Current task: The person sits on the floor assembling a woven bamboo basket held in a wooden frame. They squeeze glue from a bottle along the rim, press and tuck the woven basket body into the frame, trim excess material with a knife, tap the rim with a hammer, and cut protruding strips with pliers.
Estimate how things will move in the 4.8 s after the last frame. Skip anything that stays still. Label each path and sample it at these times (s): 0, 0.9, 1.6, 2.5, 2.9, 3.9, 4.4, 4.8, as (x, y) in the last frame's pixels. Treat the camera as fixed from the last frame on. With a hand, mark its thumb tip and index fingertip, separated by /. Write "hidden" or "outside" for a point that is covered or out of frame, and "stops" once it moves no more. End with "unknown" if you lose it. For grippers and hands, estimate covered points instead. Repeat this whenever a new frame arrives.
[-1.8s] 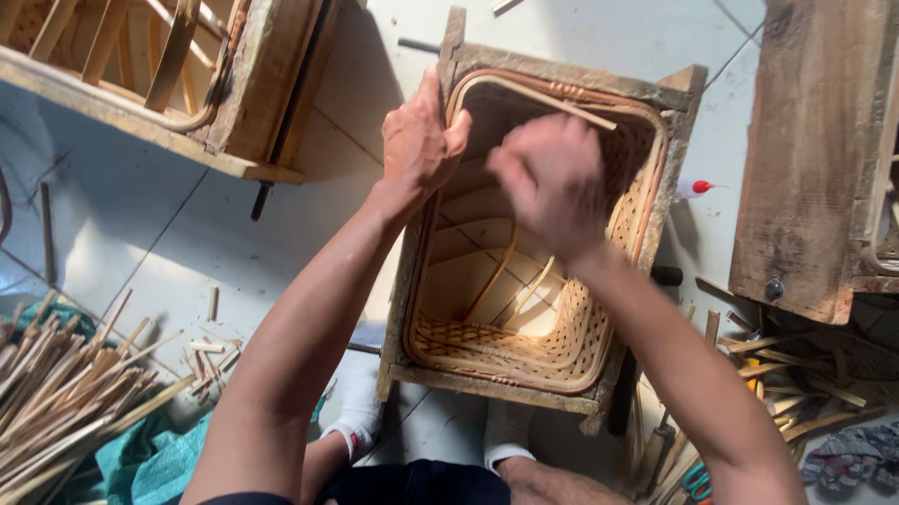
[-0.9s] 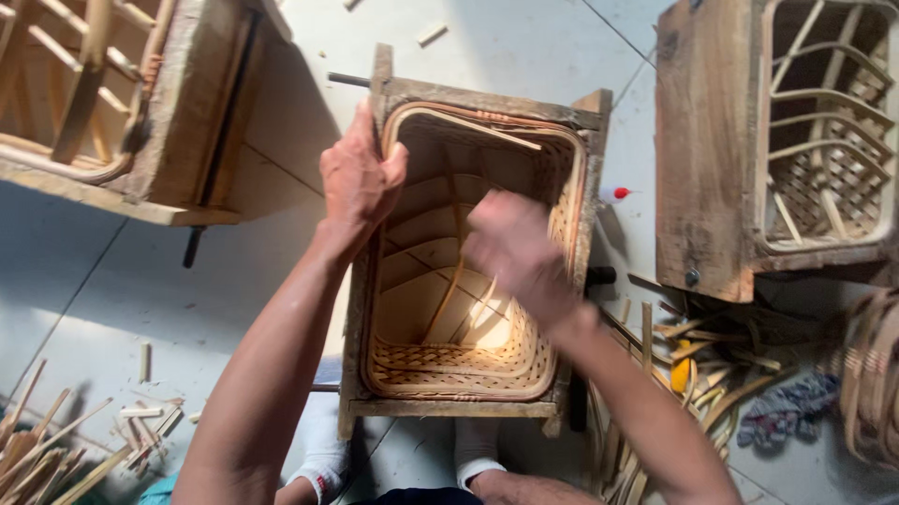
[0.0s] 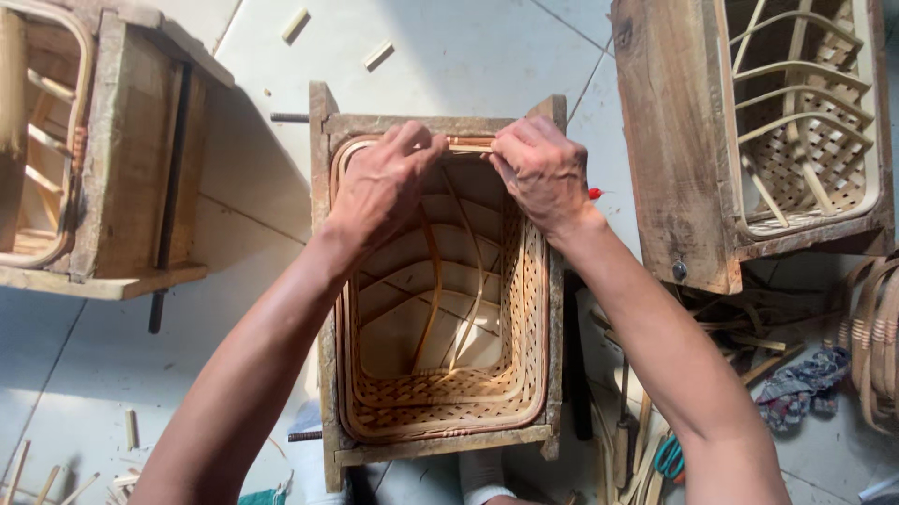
wooden frame with woven basket: (441, 288) (420, 290) (411, 287) (400, 288) (428, 283) stops
yellow-handled pruning shears: (685, 360) (685, 360) (685, 360) (666, 354) (775, 433) (474, 269) (459, 253) (457, 244)
bamboo rim strip: (461, 146) (446, 147) (437, 147) (428, 142) (453, 142) (460, 148) stops
left hand: (403, 156)/(441, 125) (405, 149)/(416, 146) (387, 151)/(397, 147) (378, 161)/(383, 160) (396, 143)/(420, 132) (402, 158)/(435, 131) (421, 155)/(431, 140) (419, 154)/(443, 135)
right hand: (494, 155)/(502, 156) (642, 349)/(663, 321) (557, 282)/(610, 240) (650, 349)/(693, 338) (773, 451)/(803, 422) (452, 290)/(455, 285) (437, 269)/(450, 270) (435, 264)/(453, 267)

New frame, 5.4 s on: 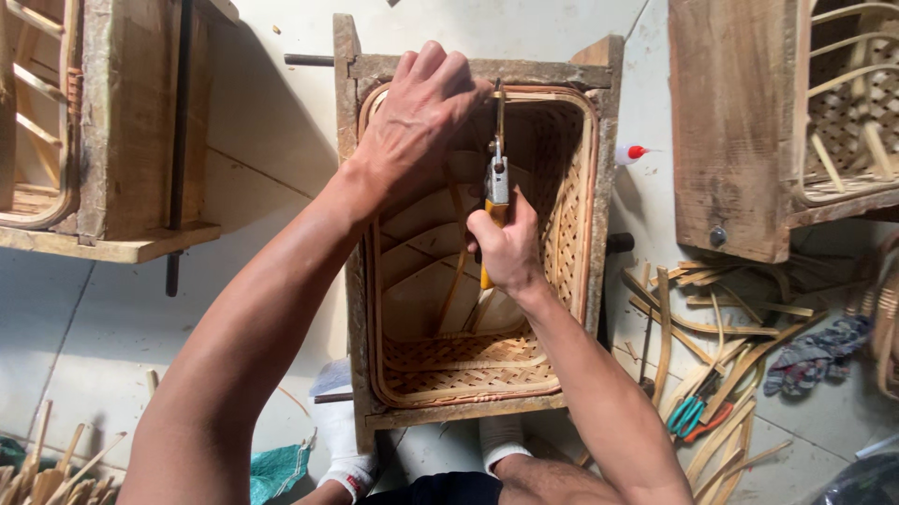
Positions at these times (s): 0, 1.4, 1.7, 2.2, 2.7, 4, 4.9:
yellow-handled pruning shears: (496, 194) (736, 371) stops
bamboo rim strip: (506, 95) (501, 102) (500, 99) (526, 112) (524, 112) (521, 105) (504, 108)
left hand: (466, 107)/(481, 83) (477, 124)/(472, 104) (474, 138)/(466, 111) (471, 141)/(487, 121) (470, 141)/(485, 124) (478, 126)/(461, 129) (453, 131)/(448, 135)
right hand: (476, 214)/(482, 211) (679, 292)/(667, 270) (485, 97)/(480, 126) (497, 122)/(498, 120) (500, 121)/(498, 119) (559, 160)/(583, 120) (561, 384)/(568, 379)

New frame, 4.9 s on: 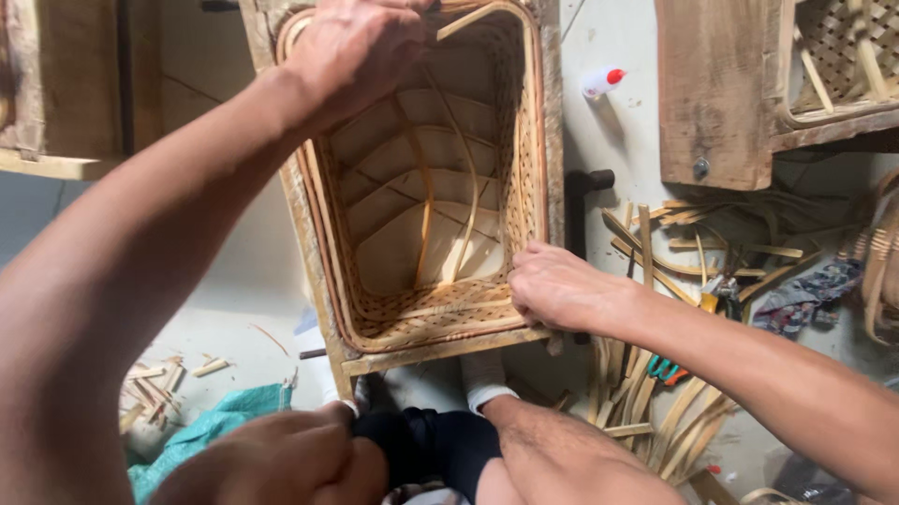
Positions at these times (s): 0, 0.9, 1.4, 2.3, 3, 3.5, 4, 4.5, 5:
wooden frame with woven basket: (421, 182) (433, 186) (451, 171) (459, 179) (434, 178) (433, 180) (435, 181) (440, 168) (440, 174)
knife with wooden handle: hidden (642, 286) (443, 399) (394, 420) (681, 408) (642, 388) (684, 316) (671, 257) (671, 257)
bamboo rim strip: (464, 21) (459, 19) (481, 15) (498, 11) (483, 12) (472, 14) (475, 13) (470, 17) (465, 21)
left hand: (412, 50)/(408, 56) (399, 51)/(393, 50) (449, 46)/(433, 37) (463, 26)/(461, 22) (440, 32)/(432, 44) (426, 37)/(426, 42) (441, 26)/(432, 42) (441, 39)/(433, 41) (431, 41)/(422, 53)
right hand: (531, 320)/(538, 314) (624, 302)/(627, 308) (496, 425)/(476, 365) (433, 421)/(428, 374) (634, 388)/(602, 334) (601, 373)/(577, 324) (670, 307)/(688, 279) (396, 352)/(397, 338) (397, 352)/(399, 347)

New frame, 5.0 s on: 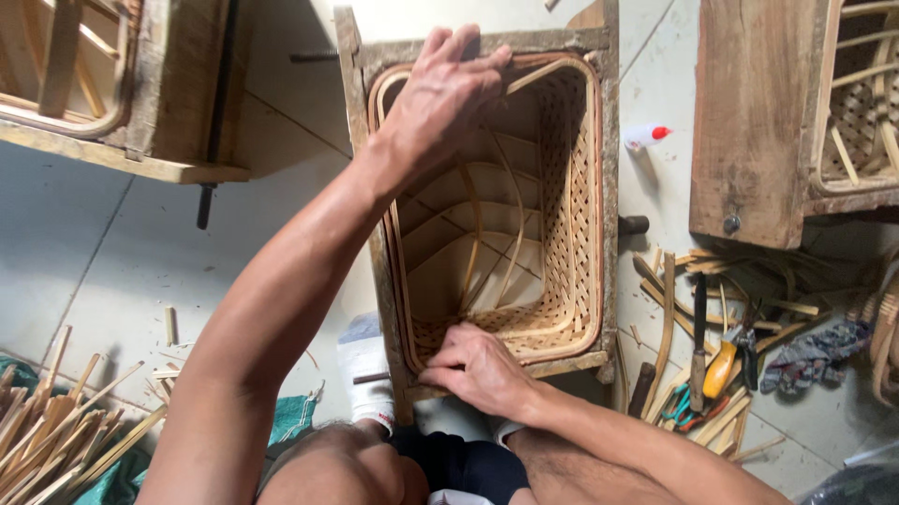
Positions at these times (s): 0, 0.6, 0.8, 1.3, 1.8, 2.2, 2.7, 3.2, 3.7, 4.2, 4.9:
wooden frame with woven basket: (492, 210) (475, 228) (468, 230) (460, 233) (448, 220) (447, 227) (462, 234) (462, 238) (465, 233) stops
knife with wooden handle: (698, 344) (698, 344) (698, 344) (698, 344) (701, 340) (703, 338) (726, 338) (726, 98) outside outside (700, 300)
bamboo rim strip: (534, 76) (517, 82) (515, 83) (499, 95) (492, 90) (481, 84) (497, 85) (502, 92) (505, 94) (507, 94) (510, 87)
left hand: (496, 88)/(485, 98) (479, 109)/(467, 101) (468, 112)/(468, 105) (469, 120)/(460, 111) (452, 115)/(442, 110) (436, 114)/(427, 111) (445, 120)/(454, 106) (443, 121)/(461, 109) (446, 131)/(458, 119) (442, 131)/(457, 118) (454, 120)/(461, 107)
right hand: (431, 379)/(432, 374) (487, 235)/(477, 229) (468, 158)/(457, 158) (558, 75)/(551, 107) (601, 134)/(579, 149) (684, 324)/(685, 328) (718, 338)/(725, 329) (651, 93)/(658, 103) (630, 41)/(639, 46) (624, 35)/(639, 41) (703, 283)/(693, 289)

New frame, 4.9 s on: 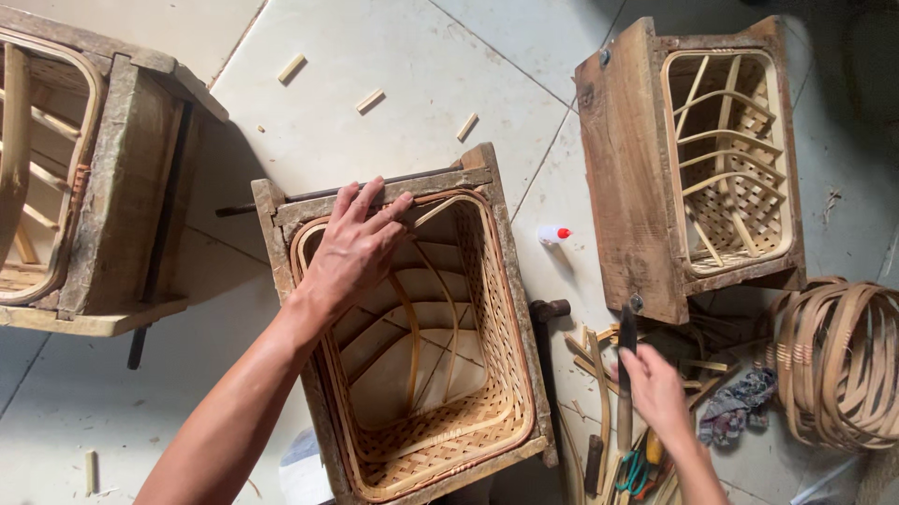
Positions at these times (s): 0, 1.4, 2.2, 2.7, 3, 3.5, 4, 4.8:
knife with wooden handle: (625, 372) (626, 402) stops
bamboo rim strip: (435, 210) (420, 217) (415, 215) (417, 214) (420, 213) stops
left hand: (390, 240)/(396, 229) (379, 242)/(383, 233) (379, 238)/(375, 236) (384, 236)/(382, 229) (387, 237)/(381, 231) (389, 230)/(385, 203) (387, 228)/(396, 207) (380, 227)/(396, 207)
right hand: (626, 354)/(620, 359) (309, 344)/(300, 334) (309, 347)/(291, 327) (498, 283)/(463, 268) (487, 290)/(460, 272) (485, 294)/(458, 274) (482, 294)/(456, 273) (304, 335)/(292, 329)

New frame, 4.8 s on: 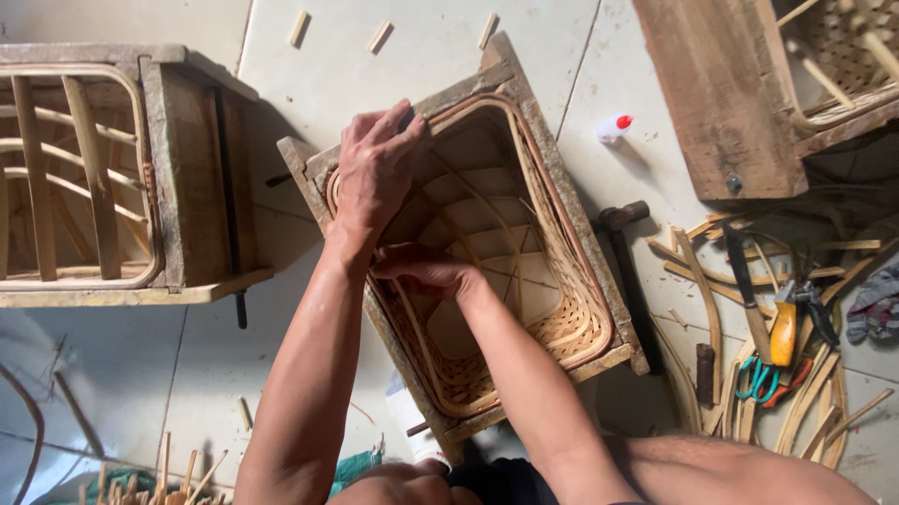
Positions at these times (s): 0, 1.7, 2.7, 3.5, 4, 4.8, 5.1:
wooden frame with woven basket: (466, 255) (431, 254) (460, 260) (463, 249) (466, 250) (465, 253) (458, 253)
bamboo rim strip: (457, 116) (406, 107) (450, 112) (461, 108) (471, 101) (449, 113) (442, 117)
long bent bamboo strip: (708, 302) (689, 273) (552, 207) (544, 213) stops
left hand: (414, 146)/(423, 119) (381, 162)/(387, 147) (415, 135)/(421, 126) (414, 133)/(428, 109) (415, 143)/(443, 103) (419, 178)/(419, 133) (495, 160)/(482, 152)
right hand: (370, 271)/(361, 268) (694, 273)/(708, 255) (516, 116)/(508, 81) (486, 143)/(473, 113) (476, 155)/(466, 131) (581, 200)/(586, 152) (578, 282)/(608, 220)

